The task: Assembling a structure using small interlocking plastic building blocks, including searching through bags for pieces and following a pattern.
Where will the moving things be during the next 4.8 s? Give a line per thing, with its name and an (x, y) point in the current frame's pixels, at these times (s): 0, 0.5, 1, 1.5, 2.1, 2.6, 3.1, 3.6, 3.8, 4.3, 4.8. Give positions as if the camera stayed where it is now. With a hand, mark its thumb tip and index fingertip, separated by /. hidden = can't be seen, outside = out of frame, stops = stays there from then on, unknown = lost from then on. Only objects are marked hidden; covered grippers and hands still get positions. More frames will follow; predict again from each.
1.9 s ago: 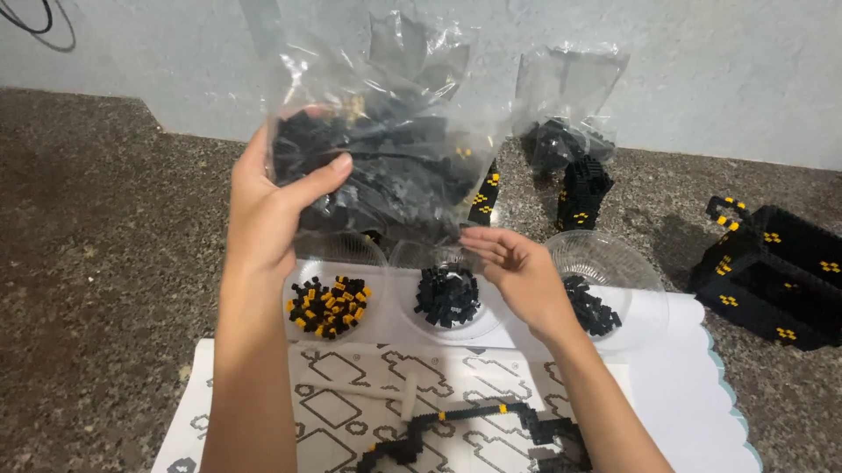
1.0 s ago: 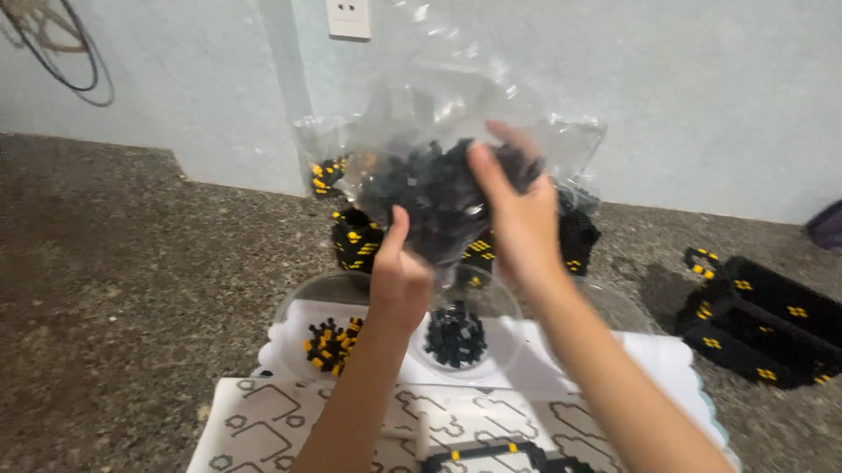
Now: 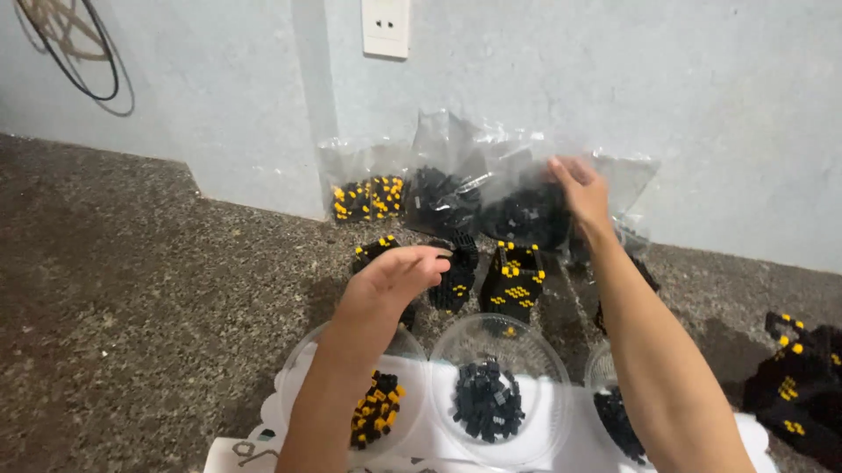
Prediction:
clear bag of black blocks: (524, 197) (532, 222) stops
left hand: (429, 265)/(442, 260) (461, 281)/(472, 268) (536, 418)/(543, 393) (478, 438)/(499, 427) (531, 453)/(543, 438) outside outside outside outside outside outside
right hand: (551, 164)/(551, 165) (593, 148)/(607, 129) outside outside outside outside outside outside outside outside outside

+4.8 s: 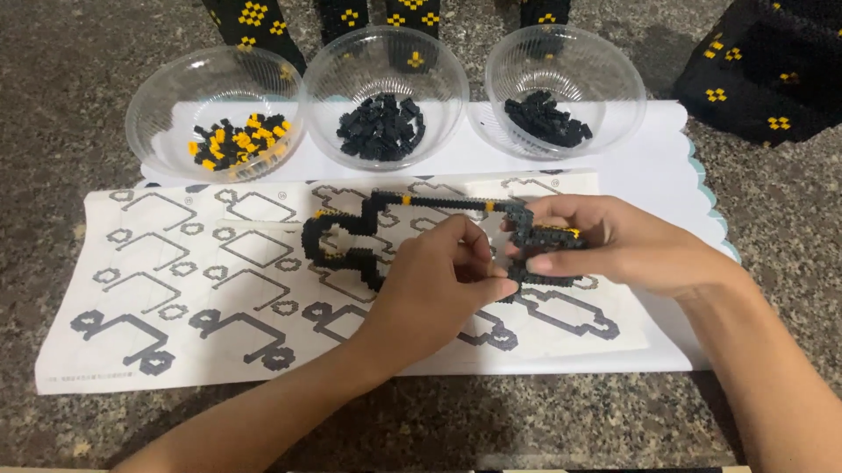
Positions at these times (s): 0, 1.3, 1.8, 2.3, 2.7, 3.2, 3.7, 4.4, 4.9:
black and yellow block frame: (442, 244) (443, 247) (450, 253) (444, 267) (437, 278) stops
small white plastic mallet: (276, 226) (276, 226) (276, 226) (304, 230) (316, 231) (301, 195) (458, 220) (512, 271) (514, 277)
left hand: (510, 286)/(483, 271) (508, 286)/(485, 278) (514, 295)/(500, 274) (323, 232)/(342, 211) (285, 239)/(303, 226) (292, 200)/(304, 210) (424, 232)/(434, 230) (482, 274)/(489, 274) (485, 275)/(502, 273)
right hand: (530, 268)/(504, 244) (522, 269)/(500, 249) (533, 264)/(504, 231) (525, 268)/(505, 226) (529, 260)/(525, 239) (522, 317)/(499, 272) (526, 327)/(506, 273) (515, 329)/(507, 266) (516, 327)/(504, 262)

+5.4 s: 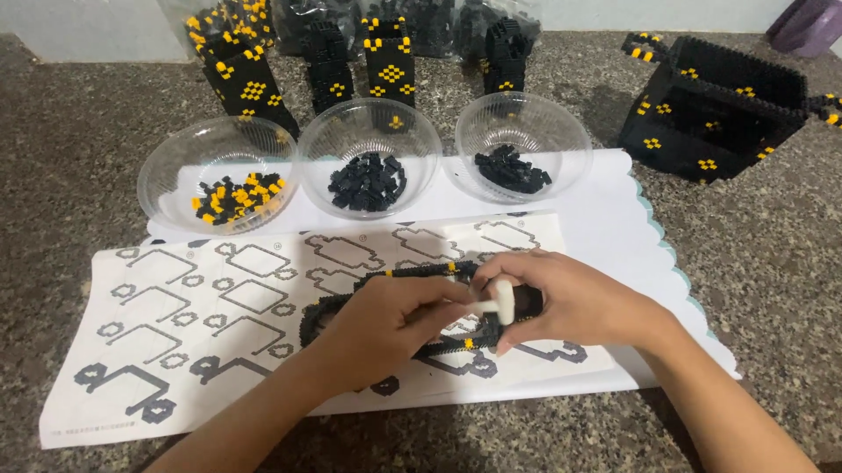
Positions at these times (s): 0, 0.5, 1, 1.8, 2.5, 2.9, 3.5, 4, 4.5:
small white plastic mallet: (485, 306) (482, 313) (487, 304) (483, 314) (482, 312) (481, 305) (383, 247) (342, 257) (340, 267)
left hand: (462, 313)/(480, 316) (453, 311)/(474, 306) (460, 309)/(480, 306) (454, 317)/(470, 309) (454, 312)/(469, 311) (461, 312)/(473, 301) (387, 250)/(387, 243) (303, 256)/(329, 266) (321, 374)/(352, 273)
right hand: (494, 356)/(480, 297) (497, 355)/(480, 297) (497, 355)/(479, 296) (495, 355)/(475, 295) (494, 357)/(482, 303) (497, 354)/(471, 288) (550, 225)/(523, 173) (565, 233)/(538, 222) (510, 327)/(486, 271)

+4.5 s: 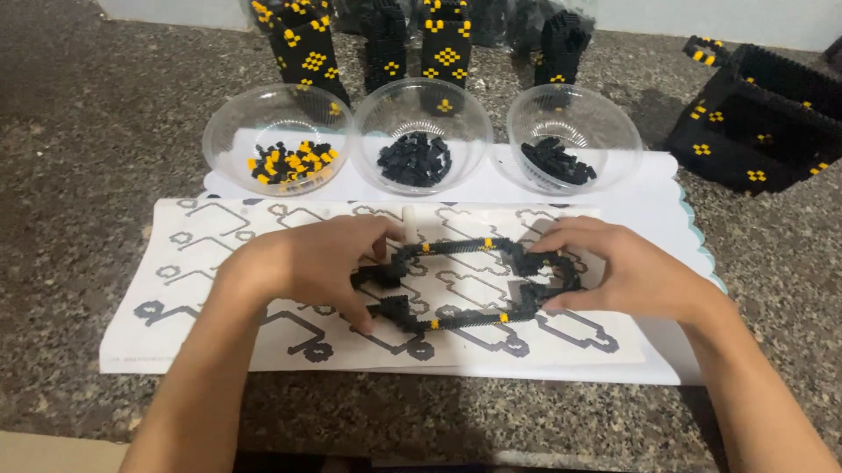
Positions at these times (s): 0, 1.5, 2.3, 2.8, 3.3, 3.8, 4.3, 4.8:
black and yellow block frame: (463, 282) (487, 185) (480, 193) (483, 193) (488, 205) (495, 198) (530, 199) (565, 198)
left hand: (368, 330)/(401, 242) (401, 191)/(398, 146) (396, 186)/(389, 149) (397, 189)/(391, 152) (400, 180)/(406, 165) (399, 202)/(423, 160) (444, 227)/(450, 169) (471, 218)/(463, 163)
right hand: (550, 309)/(531, 254) (575, 233)/(594, 166) (571, 236)/(584, 171) (575, 235)/(587, 173) (609, 194)/(583, 197) (630, 202)/(614, 210) (681, 177)/(651, 176) (725, 178)/(655, 147)

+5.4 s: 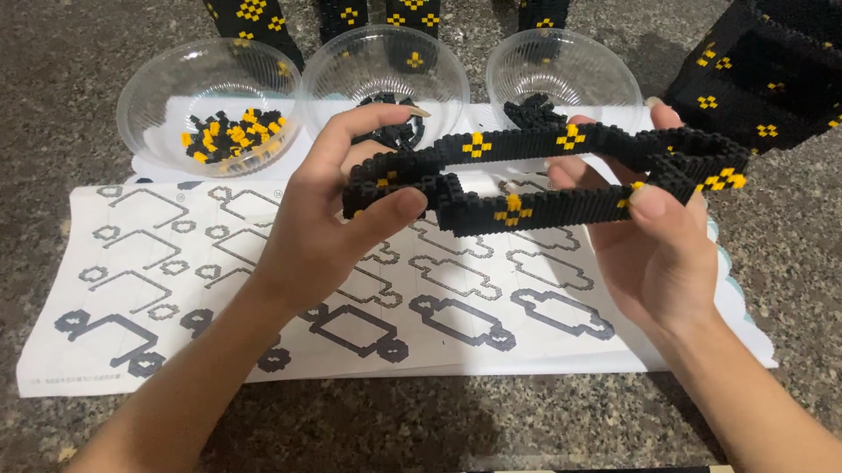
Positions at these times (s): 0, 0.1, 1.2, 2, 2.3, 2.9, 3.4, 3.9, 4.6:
black and yellow block frame: (542, 179) (545, 177) (584, 171) (506, 139) (504, 140) (527, 139) (484, 166) (421, 251) (426, 269)
left hand: (422, 199)/(408, 118) (421, 199)/(406, 117) (402, 220)/(400, 118) (378, 208)/(342, 63) (386, 207)/(350, 63) (395, 219)/(381, 88) (354, 231)/(368, 213) (215, 97)/(235, 98) (225, 107)/(237, 107)
right hand: (636, 197)/(654, 112) (640, 205)/(656, 106) (736, 264)/(666, 89) (608, 223)/(611, 232) (598, 212)/(619, 259) (617, 205)/(582, 189) (600, 215)/(562, 213) (524, 261)/(486, 274) (531, 296)/(529, 329)

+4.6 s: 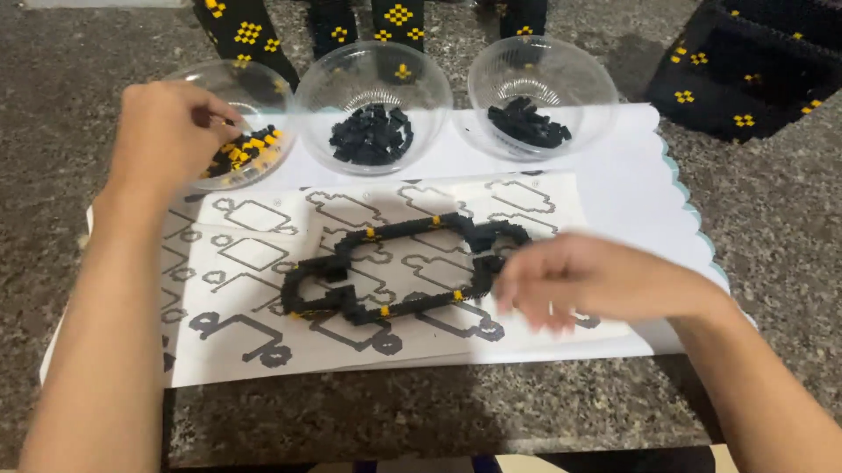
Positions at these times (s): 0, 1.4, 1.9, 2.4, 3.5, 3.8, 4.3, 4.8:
left hand: (228, 126)/(239, 125) (239, 83)/(229, 91) (403, 210)/(399, 209) (413, 228)/(402, 225) stops
right hand: (515, 288)/(514, 320) (515, 252)/(501, 220) (497, 239)/(489, 226) (494, 232)/(486, 220) (495, 230)/(488, 221) (496, 242)/(469, 235) (481, 247)/(449, 250) (479, 256)/(455, 266)

